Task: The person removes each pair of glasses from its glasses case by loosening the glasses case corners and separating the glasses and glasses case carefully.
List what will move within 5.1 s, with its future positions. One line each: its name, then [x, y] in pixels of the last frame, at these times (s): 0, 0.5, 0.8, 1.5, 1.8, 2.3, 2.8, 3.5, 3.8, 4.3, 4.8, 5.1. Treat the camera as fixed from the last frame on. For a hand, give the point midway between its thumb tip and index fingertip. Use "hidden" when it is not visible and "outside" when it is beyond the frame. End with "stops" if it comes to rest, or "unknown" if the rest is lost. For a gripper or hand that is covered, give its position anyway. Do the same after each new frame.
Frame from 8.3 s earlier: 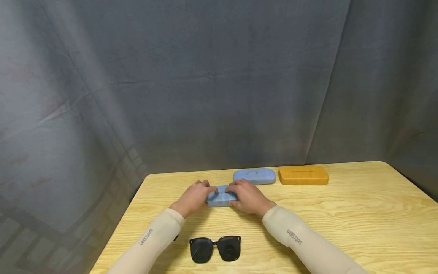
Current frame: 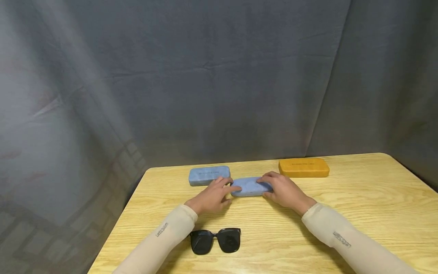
lavender-blue oval glasses case: [251, 186] [251, 191] [251, 195] [250, 198] [249, 198] [249, 197] [248, 198] [248, 198] [248, 197] [249, 197] stops
left hand: [239, 196] [240, 202] [241, 206] [244, 205] [245, 204] [244, 204] [245, 203] [245, 203] [245, 202] [246, 201] [245, 195] [244, 196]
right hand: [262, 190] [263, 195] [263, 198] [262, 202] [260, 202] [259, 202] [258, 201] [258, 199] [259, 198] [260, 197] [260, 188] [257, 184]

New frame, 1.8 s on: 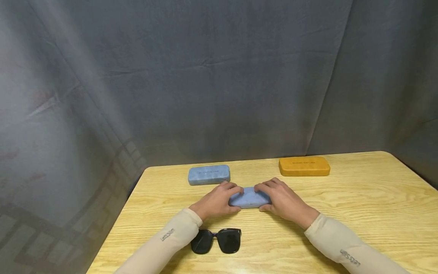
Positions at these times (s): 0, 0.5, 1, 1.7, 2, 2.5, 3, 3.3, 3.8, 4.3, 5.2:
left hand: [245, 204] [245, 203] [245, 203] [245, 202] [245, 202] [246, 200] [246, 195] stops
right hand: [260, 202] [260, 202] [259, 201] [259, 198] [259, 198] [260, 196] [261, 187] [257, 183] [255, 192] [256, 198] [258, 194]

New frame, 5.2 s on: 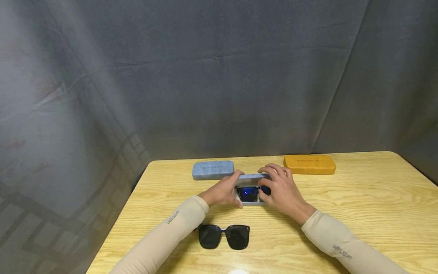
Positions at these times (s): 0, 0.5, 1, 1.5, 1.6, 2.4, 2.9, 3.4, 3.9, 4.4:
blue mirrored sunglasses: [259, 192] [262, 192] [267, 200] [272, 210] [273, 211] [277, 227] [278, 232] [273, 233] stops
right hand: [263, 191] [267, 190] [272, 197] [277, 208] [277, 210] [281, 227] [282, 232] [277, 233] [279, 214] [280, 177]

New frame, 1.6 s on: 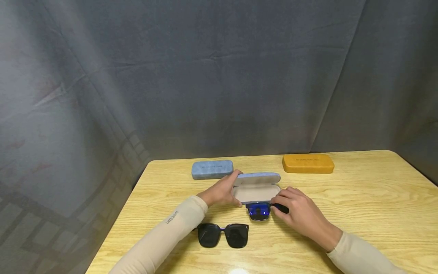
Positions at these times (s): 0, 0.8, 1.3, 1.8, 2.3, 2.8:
blue mirrored sunglasses: [271, 210] [275, 225] [276, 230] [271, 231] stops
right hand: [276, 209] [279, 226] [280, 230] [275, 232] [277, 212] [279, 176]

